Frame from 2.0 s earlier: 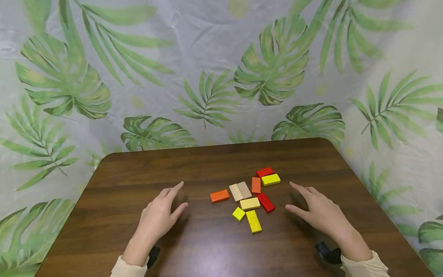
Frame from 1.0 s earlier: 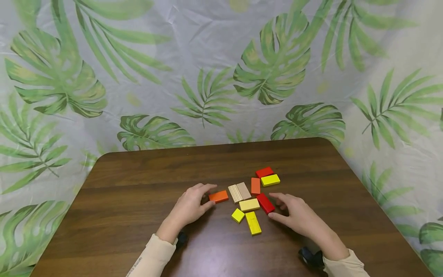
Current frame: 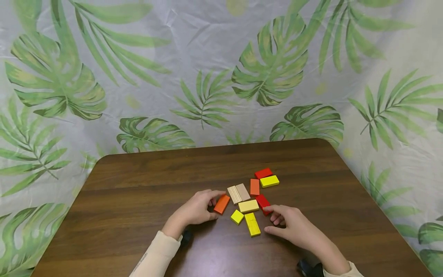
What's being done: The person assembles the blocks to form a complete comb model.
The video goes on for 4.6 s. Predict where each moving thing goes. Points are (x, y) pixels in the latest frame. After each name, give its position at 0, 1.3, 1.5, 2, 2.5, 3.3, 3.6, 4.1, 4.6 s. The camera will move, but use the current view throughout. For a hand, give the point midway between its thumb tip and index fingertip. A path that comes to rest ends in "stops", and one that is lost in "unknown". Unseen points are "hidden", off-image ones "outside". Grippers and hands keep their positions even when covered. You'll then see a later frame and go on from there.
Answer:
orange rectangular block: (221, 204) (221, 205) (219, 204) (200, 191) (184, 182) stops
left hand: (226, 203) (225, 206) (223, 205) (204, 192) (189, 183) (191, 181) stops
right hand: (266, 220) (259, 225) (259, 225) unknown

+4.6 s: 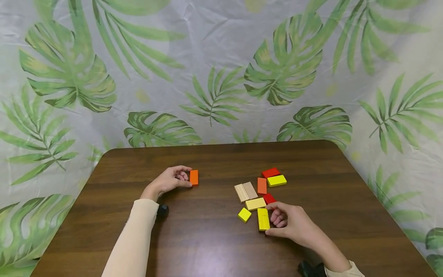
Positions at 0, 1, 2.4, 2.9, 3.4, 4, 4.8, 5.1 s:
yellow rectangular block: (263, 219) (229, 200) (197, 200) (194, 199) (191, 198) (190, 197) (191, 193) (191, 194)
right hand: (269, 220) (235, 202) (204, 200) (200, 199) (198, 199) (197, 198) (198, 195) (198, 194)

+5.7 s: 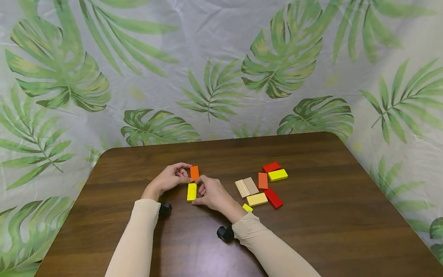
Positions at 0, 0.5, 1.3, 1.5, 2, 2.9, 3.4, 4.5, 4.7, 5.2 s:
left hand: (197, 173) (196, 172) (197, 174) (197, 174) (197, 174) (196, 172) (196, 177) (199, 184) stops

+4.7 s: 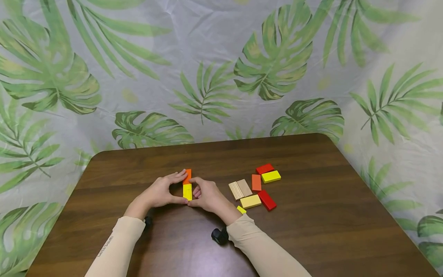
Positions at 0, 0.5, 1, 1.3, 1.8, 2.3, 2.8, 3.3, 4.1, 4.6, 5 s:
right hand: (193, 192) (196, 193) (212, 188) (232, 177) (270, 167) (277, 175) (276, 177) (278, 175) (281, 176) (281, 174) (279, 171)

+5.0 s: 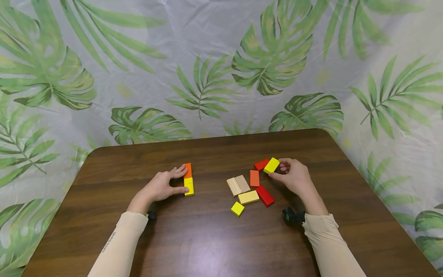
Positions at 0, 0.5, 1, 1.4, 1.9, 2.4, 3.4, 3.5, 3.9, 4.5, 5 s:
yellow rectangular block: (271, 165) (260, 166) (250, 169) (239, 176) (221, 185) (208, 193) (196, 205) (196, 203) (194, 203) stops
right hand: (278, 167) (267, 168) (257, 171) (245, 178) (228, 186) (215, 193) (204, 203) (203, 203) (200, 202) stops

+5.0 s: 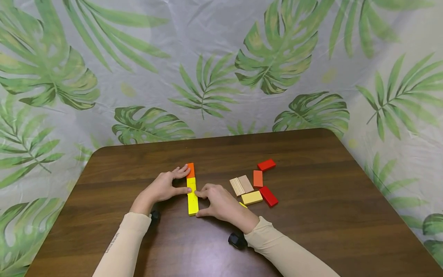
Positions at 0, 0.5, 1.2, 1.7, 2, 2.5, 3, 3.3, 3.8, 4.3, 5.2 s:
right hand: (200, 202) (200, 202) (200, 202) (200, 203) (200, 203) (200, 203) (200, 203) (200, 204) (208, 202) (227, 201) (244, 208)

